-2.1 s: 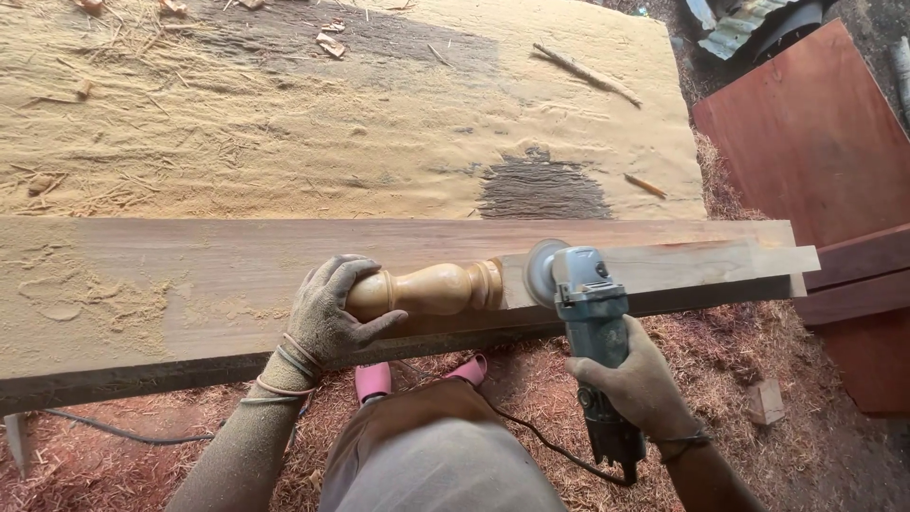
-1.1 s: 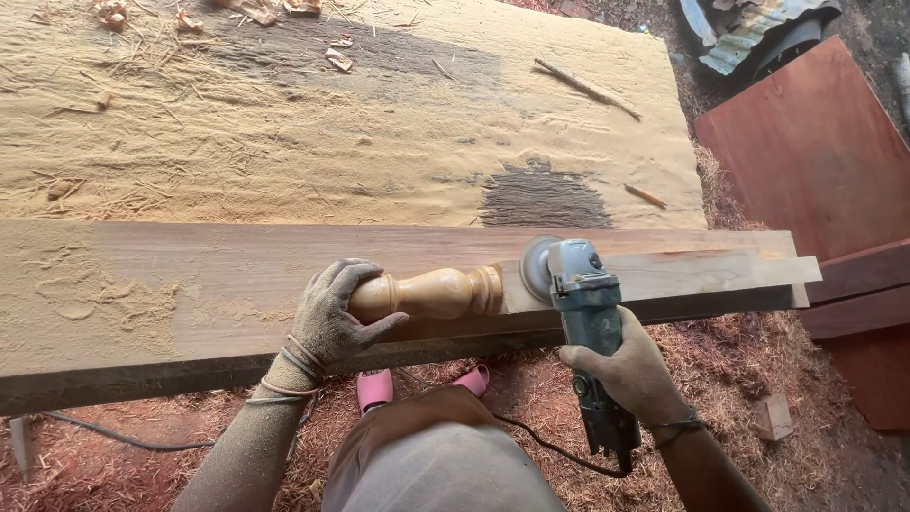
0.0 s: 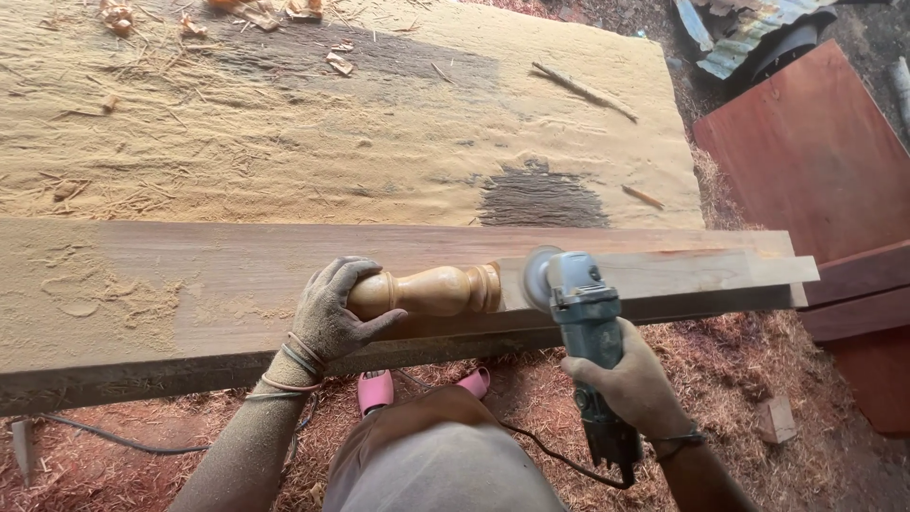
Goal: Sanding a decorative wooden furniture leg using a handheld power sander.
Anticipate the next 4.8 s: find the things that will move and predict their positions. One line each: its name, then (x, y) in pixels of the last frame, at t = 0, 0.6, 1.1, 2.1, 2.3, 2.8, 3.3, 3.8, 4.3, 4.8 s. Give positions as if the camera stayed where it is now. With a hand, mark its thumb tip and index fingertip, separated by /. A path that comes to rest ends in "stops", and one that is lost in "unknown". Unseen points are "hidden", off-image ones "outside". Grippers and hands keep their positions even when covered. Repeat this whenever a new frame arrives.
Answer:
teal handheld power sander: (591, 346) (578, 361) (576, 364) (575, 359) (607, 363) (580, 367) (630, 367) (679, 350) (619, 360) (604, 363)
right hand: (567, 365)/(589, 332) (555, 383)/(577, 347) (551, 384)/(577, 348) (550, 383)/(576, 340) (577, 380)/(594, 351) (556, 392)/(580, 356) (604, 380)/(622, 356) (655, 358)/(664, 339) (595, 374)/(614, 352) (577, 385)/(595, 356)

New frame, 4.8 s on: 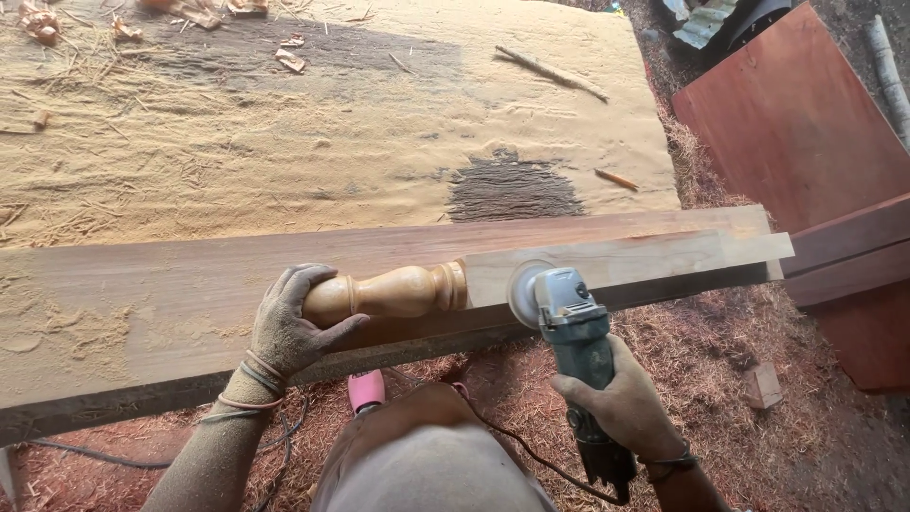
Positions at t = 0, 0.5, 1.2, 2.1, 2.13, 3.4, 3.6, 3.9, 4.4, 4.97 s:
teal handheld power sander: (584, 358) (656, 358) (600, 356) (556, 353) (555, 352) (730, 326) (744, 324) (729, 322) (559, 310) (596, 323)
turned wooden furniture leg: (542, 274) (545, 281) (543, 275) (542, 269) (542, 269) (516, 277) (515, 277) (545, 277) (560, 275) (547, 278)
left hand: (362, 321)/(331, 273) (361, 324)/(330, 275) (362, 322)/(330, 273) (364, 322)/(332, 273) (364, 322)/(332, 273) (319, 290)/(281, 283) (321, 290)/(282, 284) (341, 294)/(305, 273) (351, 297)/(318, 274) (354, 301)/(321, 278)
right hand: (557, 383)/(576, 351) (627, 363)/(642, 343) (573, 379)/(590, 346) (532, 378)/(552, 337) (531, 378)/(551, 334) (712, 336)/(715, 320) (725, 332)/(726, 322) (709, 325)/(714, 318) (541, 339)/(554, 303) (571, 342)/(588, 311)

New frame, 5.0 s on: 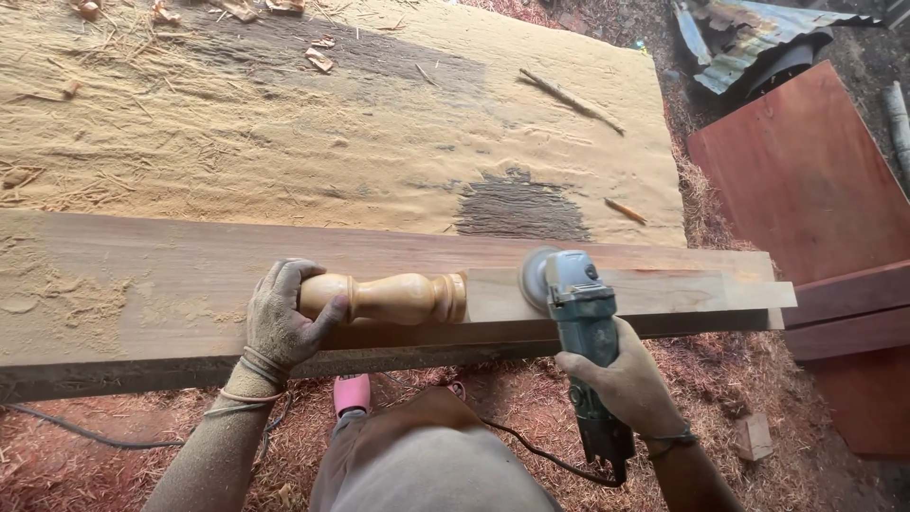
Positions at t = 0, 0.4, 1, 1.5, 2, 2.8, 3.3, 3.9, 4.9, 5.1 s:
teal handheld power sander: (587, 343) (540, 334) (558, 337) (552, 336) (597, 335) (672, 342) (693, 347) (546, 333) (569, 334) (583, 334)
left hand: (348, 296)/(318, 271) (347, 294)/(317, 271) (348, 295)/(317, 271) (349, 295)/(319, 270) (338, 295)/(309, 269) (328, 281)/(299, 261) (327, 286)/(296, 266) (332, 290)/(305, 266) stops
right hand: (560, 359)/(580, 330) (517, 359)/(539, 321) (535, 357)/(556, 324) (527, 359)/(549, 320) (575, 352)/(593, 322) (653, 349)/(663, 335) (671, 349)/(679, 342) (524, 363)/(545, 320) (547, 358)/(564, 317) (560, 355)/(577, 318)

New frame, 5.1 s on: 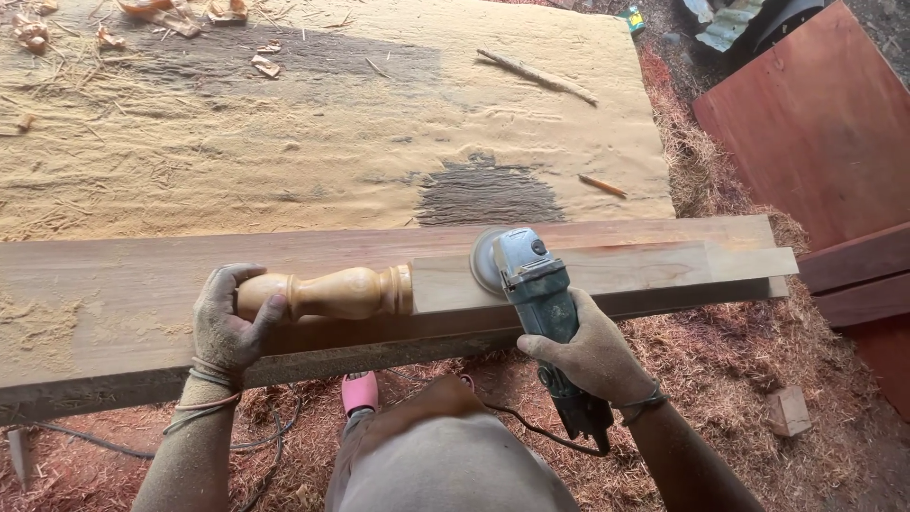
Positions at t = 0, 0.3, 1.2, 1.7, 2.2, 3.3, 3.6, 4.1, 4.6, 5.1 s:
teal handheld power sander: (547, 320) (577, 320) (669, 323) (580, 325) (491, 323) (580, 312) (626, 309) (688, 315) (714, 329) (520, 344)
turned wooden furniture leg: (512, 279) (509, 279) (503, 281) (514, 282) (513, 280) (512, 277) (512, 277) (509, 282) (516, 278) (528, 269)
left hand: (286, 294)/(260, 273) (284, 292)/(258, 271) (274, 294)/(251, 274) (281, 298)/(265, 272) (309, 321)/(270, 275) (310, 313)/(275, 271) (313, 313)/(277, 270) (308, 318)/(270, 272) (279, 297)/(254, 273) (287, 296)/(254, 265)
right hand: (521, 344)/(545, 303) (554, 341)/(572, 302) (644, 330)/(657, 315) (555, 343)/(574, 315) (465, 355)/(493, 309) (556, 328)/(575, 300) (601, 321)/(615, 300) (667, 322)/(678, 308) (688, 335)/(695, 328) (498, 375)/(525, 330)

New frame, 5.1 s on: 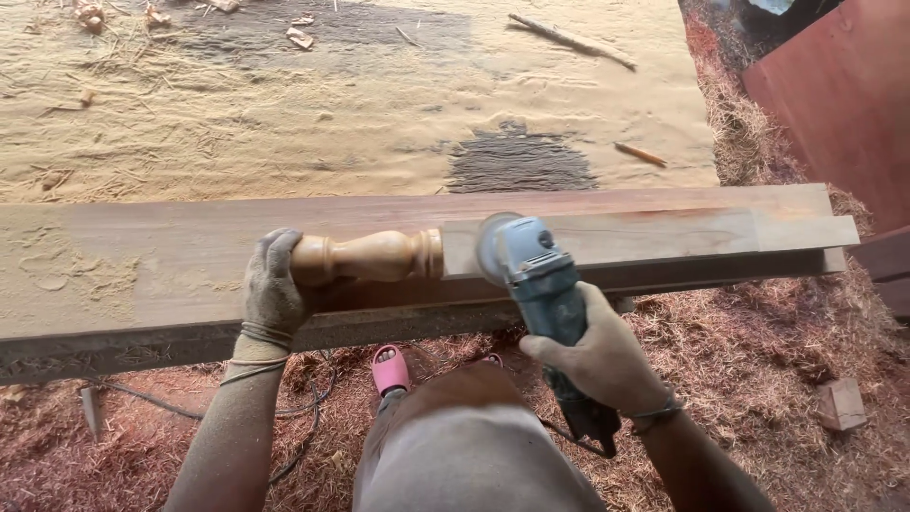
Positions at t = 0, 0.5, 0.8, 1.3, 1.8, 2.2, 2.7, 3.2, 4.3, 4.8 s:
teal handheld power sander: (552, 311) (548, 320) (541, 323) (535, 321) (518, 316) (544, 315) (586, 311) (645, 310) (618, 327) (519, 333)
turned wooden furniture leg: (560, 243) (559, 245) (557, 249) (556, 250) (558, 248) (558, 248) (547, 248) (543, 250) (555, 250) (554, 245)
left hand: (325, 268)/(295, 235) (322, 266)/(300, 237) (320, 271)/(300, 240) (315, 271)/(301, 241) (321, 273)/(301, 241) (325, 274)/(299, 241) (337, 282)/(292, 239) (331, 279)/(294, 240) (333, 278)/(295, 242) (308, 266)/(294, 238)
right hand: (529, 340)/(557, 300) (515, 344)/(544, 305) (513, 347)/(542, 306) (504, 348)/(535, 303) (489, 344)/(522, 296) (517, 339)/(548, 295) (560, 330)/(584, 294) (617, 324)/(632, 302) (593, 344)/(613, 317) (493, 368)/(525, 311)

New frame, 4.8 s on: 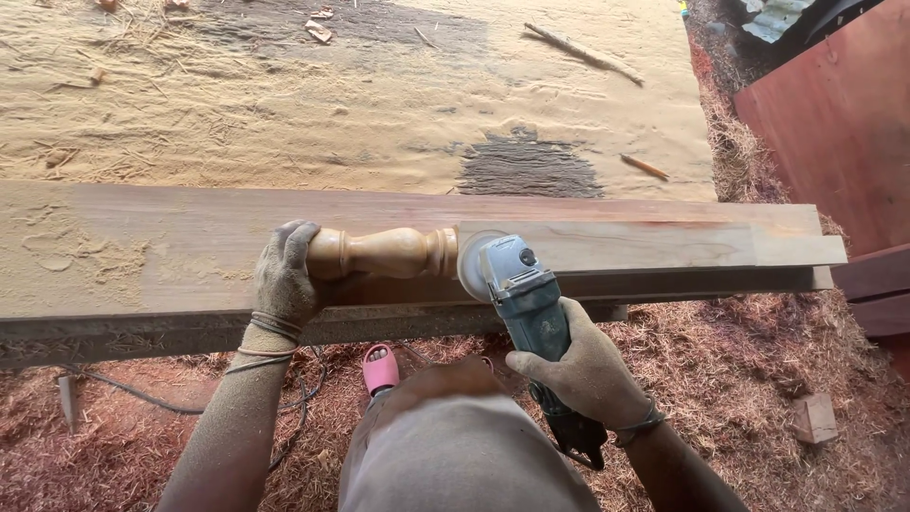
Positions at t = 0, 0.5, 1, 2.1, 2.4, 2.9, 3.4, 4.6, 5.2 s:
teal handheld power sander: (537, 330) (577, 333) (642, 335) (699, 333) (580, 319) (541, 325) (582, 327) (707, 328) (701, 321)
turned wooden furniture leg: (569, 246) (563, 248) (566, 252) (557, 255) (571, 250) (571, 252) (575, 253) (549, 257) (556, 255)
left hand: (323, 256)/(313, 227) (354, 272)/(312, 227) (353, 274)/(317, 232) (345, 272)/(312, 231) (357, 274)/(317, 229) (345, 269)/(315, 228) (357, 275)/(319, 230) (344, 273)/(313, 233) (347, 277)/(309, 227)
right hand: (513, 362)/(542, 309) (550, 358)/(576, 316) (619, 355)/(635, 322) (677, 341)/(690, 325) (566, 351)/(584, 306) (518, 360)/(545, 306) (559, 356)/(579, 312) (685, 339)/(694, 314) (680, 327)/(692, 310)

